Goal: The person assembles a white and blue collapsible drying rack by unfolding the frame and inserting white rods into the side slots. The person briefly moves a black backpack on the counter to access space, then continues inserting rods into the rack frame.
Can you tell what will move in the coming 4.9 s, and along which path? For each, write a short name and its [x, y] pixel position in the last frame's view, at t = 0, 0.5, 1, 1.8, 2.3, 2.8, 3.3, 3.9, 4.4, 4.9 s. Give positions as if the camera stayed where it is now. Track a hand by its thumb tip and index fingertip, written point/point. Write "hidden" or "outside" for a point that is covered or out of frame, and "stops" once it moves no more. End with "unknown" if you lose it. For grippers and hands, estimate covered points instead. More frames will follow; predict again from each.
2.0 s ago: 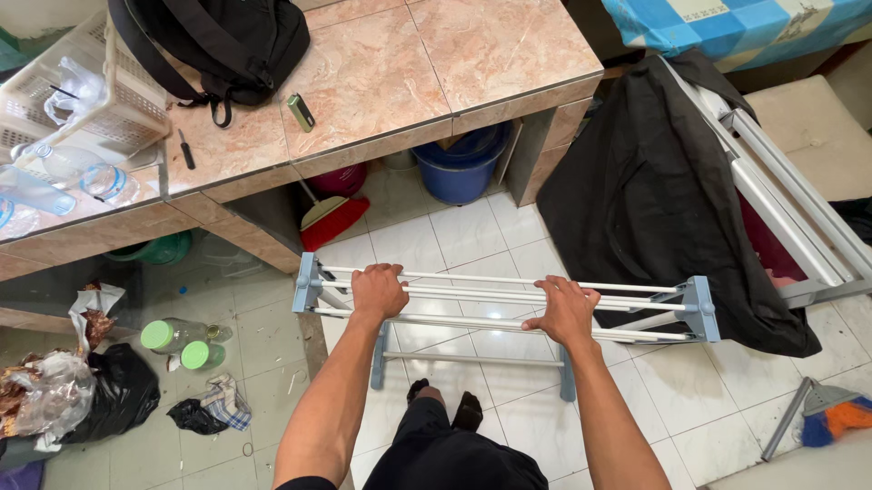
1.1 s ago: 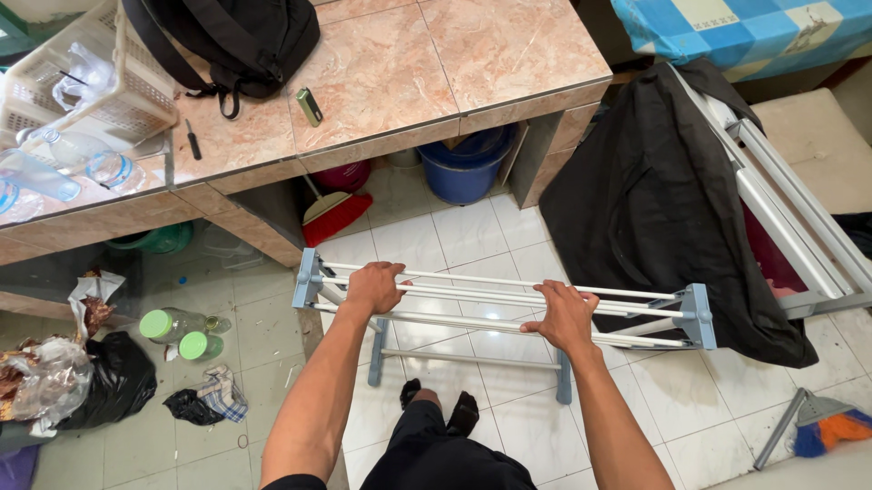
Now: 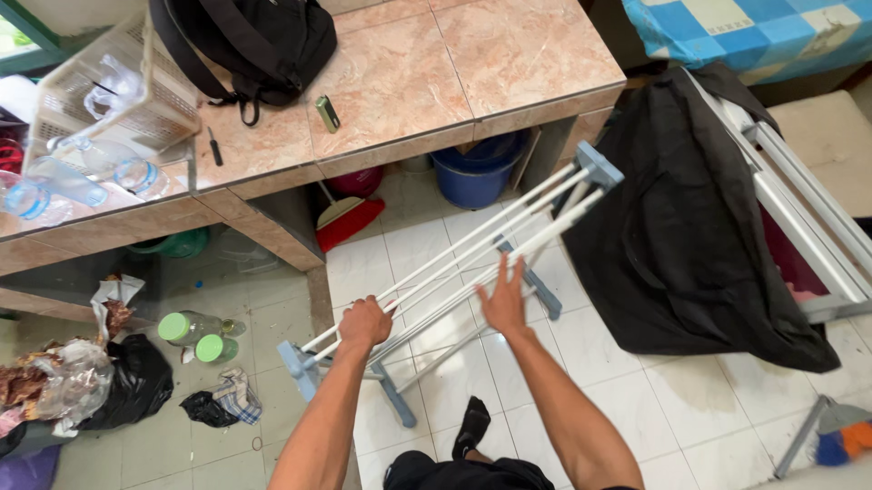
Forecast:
white and blue collapsible drying rack: [456, 276] [507, 271] [522, 297] [499, 310] [490, 328] [503, 311] [520, 311] [544, 326] [550, 337] [527, 294]
left hand: [393, 308]/[372, 306] [474, 307]/[442, 308] [455, 394]/[466, 372] [401, 392]/[407, 384] [441, 358]/[437, 349] [447, 330]/[441, 325] [457, 317]/[456, 307] [478, 280]/[480, 275] [529, 247]/[531, 235] [534, 455]/[549, 377]
right hand: [475, 288]/[506, 254] [385, 443]/[421, 388] [471, 418]/[478, 415] [421, 434]/[435, 430] [329, 486]/[373, 441] [491, 398]/[504, 381] [559, 323]/[578, 298] [626, 345]/[634, 352] [628, 415]/[629, 408] [572, 363]/[572, 366]

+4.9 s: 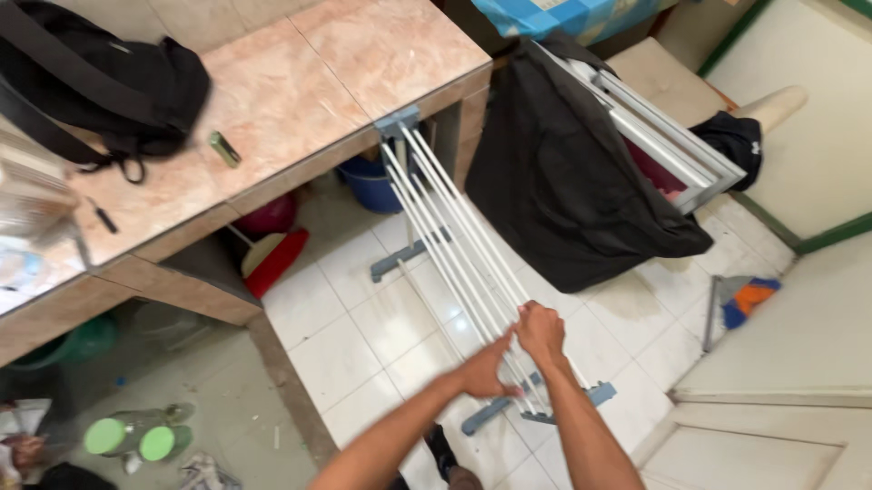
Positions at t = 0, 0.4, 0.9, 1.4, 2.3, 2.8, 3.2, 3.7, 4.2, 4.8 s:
white and blue collapsible drying rack: [463, 259] [435, 260] [427, 276] [450, 302] [430, 289] [453, 288] [472, 291] [477, 296] [477, 291] [471, 288]
left hand: [519, 393]/[507, 322] [523, 437]/[513, 400] [469, 449]/[467, 433] [426, 459]/[437, 439] [397, 423]/[384, 416] [405, 398]/[395, 402] [393, 380]/[385, 382] [400, 382]/[392, 384] [409, 386]/[399, 385] [410, 393]/[400, 384]
right hand: [521, 302]/[522, 305] [485, 302]/[489, 307] [461, 372]/[463, 364] [453, 385]/[451, 380] [422, 401]/[428, 386] [483, 398]/[478, 402] [498, 397]/[500, 405] [504, 402]/[505, 412] [503, 399]/[500, 409] [505, 382]/[508, 361]

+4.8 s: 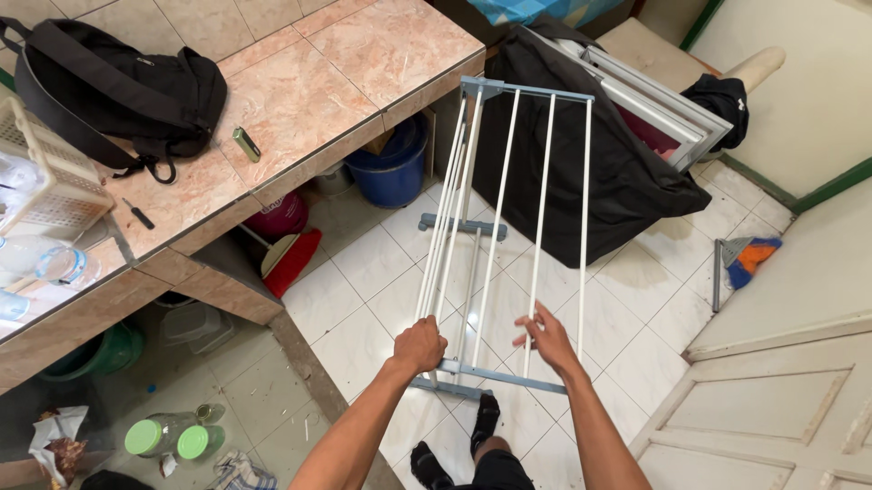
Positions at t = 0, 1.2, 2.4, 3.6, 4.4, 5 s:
white and blue collapsible drying rack: [490, 238] [495, 206] [481, 248] [469, 253] [455, 250] [470, 241]
left hand: [441, 338]/[431, 332] [467, 155]/[462, 138] [423, 358]/[412, 330] [402, 352]/[396, 345] [392, 346]/[362, 350] [378, 325]/[350, 318]
right hand: [529, 322]/[530, 305] [542, 147]/[550, 130] [520, 259]/[516, 266] [512, 265]/[505, 274] [453, 291]/[417, 275] [442, 281]/[413, 260]

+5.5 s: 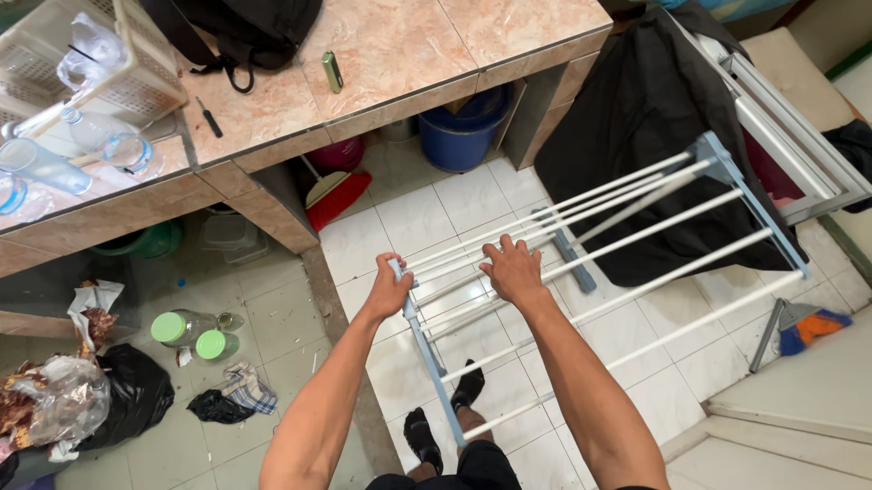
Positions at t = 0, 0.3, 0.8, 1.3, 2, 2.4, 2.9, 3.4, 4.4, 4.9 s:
white and blue collapsible drying rack: [565, 259] [581, 263] [590, 262] [565, 263] [573, 290] [599, 280] [609, 263] [605, 254] [633, 269] [636, 263]
left hand: [412, 273]/[398, 256] [414, 241]/[408, 224] [428, 211]/[421, 196] [420, 171]/[410, 173] [518, 145]/[509, 136] [515, 150]/[516, 136] [460, 184]/[467, 195] [442, 196]/[457, 206] [444, 198]/[450, 213] [458, 195]/[452, 217]
right hand: [483, 268]/[485, 254] [493, 255]/[497, 237] [530, 227]/[537, 221] [563, 225]/[567, 230] [610, 281]/[609, 289] [634, 264]/[634, 270] [644, 250]/[646, 254] [648, 247]/[648, 251] [432, 225]/[439, 224] [436, 225]/[442, 230]

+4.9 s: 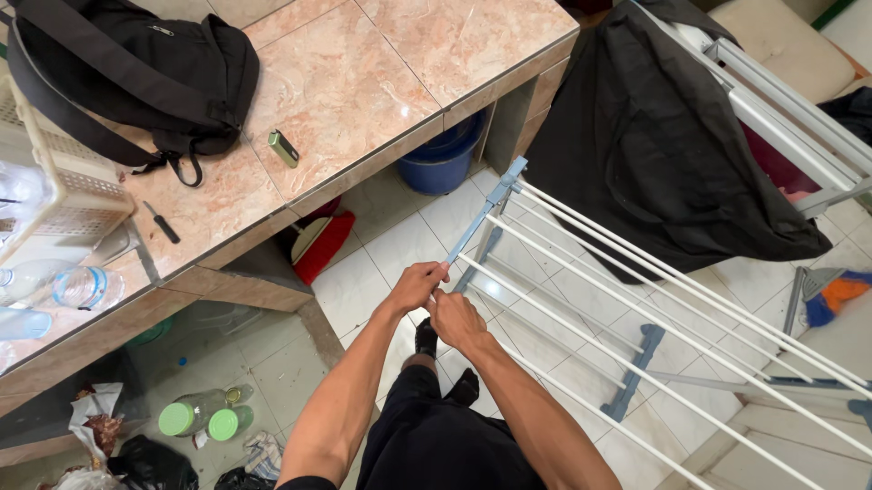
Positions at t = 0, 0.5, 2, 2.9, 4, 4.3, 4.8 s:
white and blue collapsible drying rack: [654, 316] [651, 312] [643, 314] [676, 348] [654, 326] [614, 342] [557, 328]
left hand: [446, 264]/[445, 285] [444, 260]/[447, 284] [445, 264]/[444, 283] [563, 395]/[562, 387] [557, 401]/[585, 357] [531, 428]/[551, 382] [539, 425]/[534, 369]
right hand: [429, 303]/[436, 302] [423, 301]/[438, 307] [426, 303]/[437, 303] [608, 400]/[613, 400] [864, 445]/[860, 439] [824, 437]/[820, 429] [764, 367]/[759, 359]

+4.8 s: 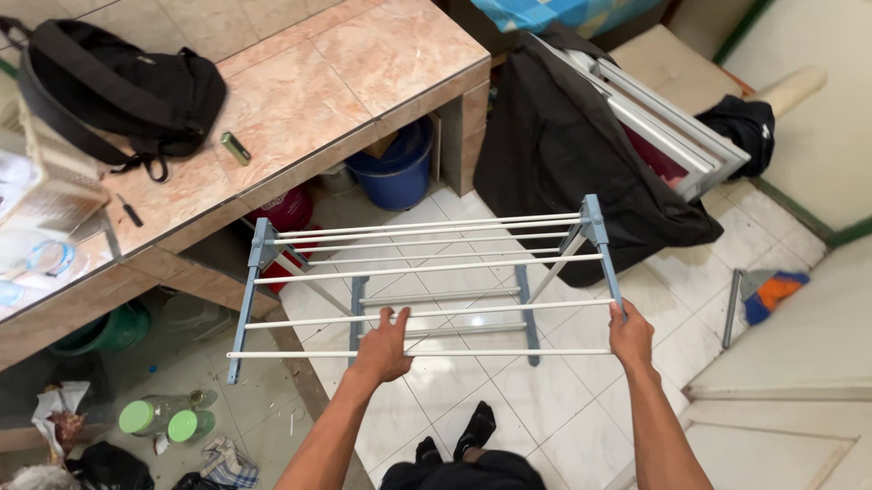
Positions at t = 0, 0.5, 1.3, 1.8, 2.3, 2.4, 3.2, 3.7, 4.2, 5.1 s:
white and blue collapsible drying rack: [429, 275] [399, 261] [390, 250] [383, 222] stops
left hand: [409, 359]/[405, 309] [424, 345]/[405, 293] [433, 316]/[412, 268] [440, 288]/[439, 287] [449, 274]/[439, 289] [458, 283]/[443, 295] [472, 280]/[455, 294] [473, 265]/[458, 282] [472, 258]/[455, 284] [494, 261]/[476, 274]
right hand: [613, 303]/[615, 300] [580, 252]/[582, 247] [591, 226]/[571, 233] [557, 209]/[545, 204] [532, 226]/[526, 228] [535, 222]/[528, 226] [583, 194]/[576, 192] stops

